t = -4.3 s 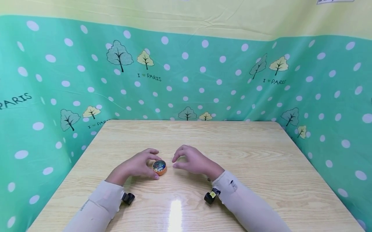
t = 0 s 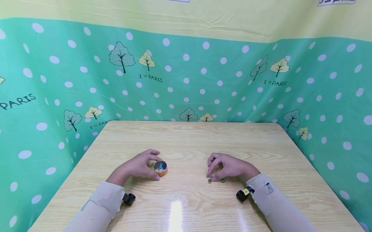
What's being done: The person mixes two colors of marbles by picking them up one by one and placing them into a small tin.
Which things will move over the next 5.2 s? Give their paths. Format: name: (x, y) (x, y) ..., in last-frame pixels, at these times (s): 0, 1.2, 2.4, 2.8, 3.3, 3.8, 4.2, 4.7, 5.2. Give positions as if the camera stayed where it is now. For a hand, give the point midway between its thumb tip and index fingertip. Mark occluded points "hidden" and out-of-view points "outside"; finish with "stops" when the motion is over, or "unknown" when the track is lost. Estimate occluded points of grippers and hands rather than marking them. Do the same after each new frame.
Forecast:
amber glass marble: (210, 177) (203, 166) (187, 160) (181, 159) (171, 158) (166, 158) (166, 161) stops
right hand: (208, 179) (202, 168) (185, 162) (179, 161) (169, 161) (164, 160) (164, 163) stops

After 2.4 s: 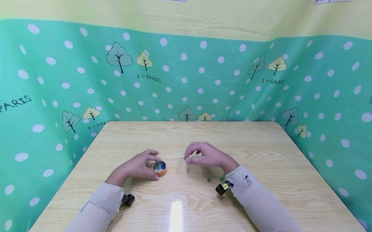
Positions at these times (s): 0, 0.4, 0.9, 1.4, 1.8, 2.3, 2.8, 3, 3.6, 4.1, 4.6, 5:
amber glass marble: (185, 159) (180, 159) (170, 157) (165, 157) (164, 161) (163, 162) (162, 161) (162, 161) hidden hidden hidden hidden
right hand: (183, 162) (178, 161) (167, 161) (162, 160) (162, 163) (161, 163) (160, 163) (160, 163) (161, 162) (168, 162) (175, 163) (180, 166)

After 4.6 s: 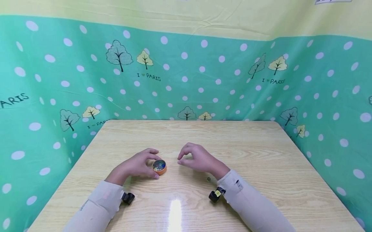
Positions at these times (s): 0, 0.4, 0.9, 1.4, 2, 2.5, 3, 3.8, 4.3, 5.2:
amber glass marble: (209, 179) (209, 179) (209, 179) (209, 179) (209, 179) (209, 179) (208, 179) (207, 178) (203, 176) (195, 170)
right hand: (175, 163) (181, 166) (193, 168) (202, 174) (204, 181) (205, 182) (205, 183) (204, 181) (201, 179) (192, 172)

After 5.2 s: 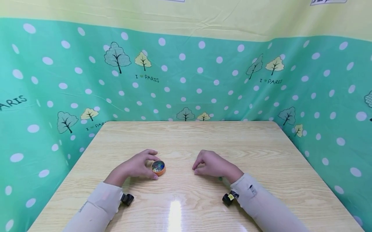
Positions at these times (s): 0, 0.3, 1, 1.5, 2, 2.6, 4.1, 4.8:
amber glass marble: (194, 171) (187, 170) (183, 168) (180, 166) (176, 165) (170, 162) (160, 163) (159, 165)
right hand: (191, 172) (185, 171) (180, 169) (177, 167) (172, 167) (167, 164) (157, 166) (157, 168)

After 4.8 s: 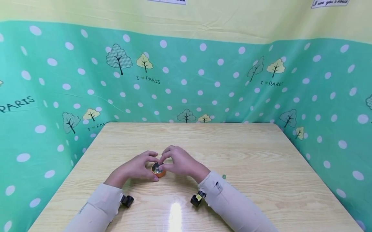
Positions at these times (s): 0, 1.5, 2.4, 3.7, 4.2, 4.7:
right hand: (157, 169) (171, 177) (205, 168) (222, 180) stops

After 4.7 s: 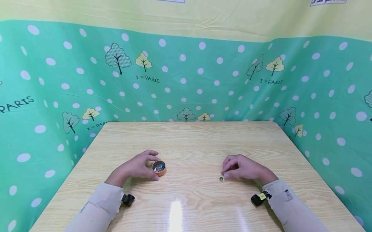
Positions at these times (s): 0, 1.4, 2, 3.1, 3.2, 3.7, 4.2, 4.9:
green glass marble: (224, 174) (210, 163) (202, 160) (188, 157) (186, 156) (179, 157) (172, 158) (167, 161)
right hand: (223, 176) (208, 167) (201, 163) (184, 159) (182, 159) (176, 159) (169, 161) (163, 164)

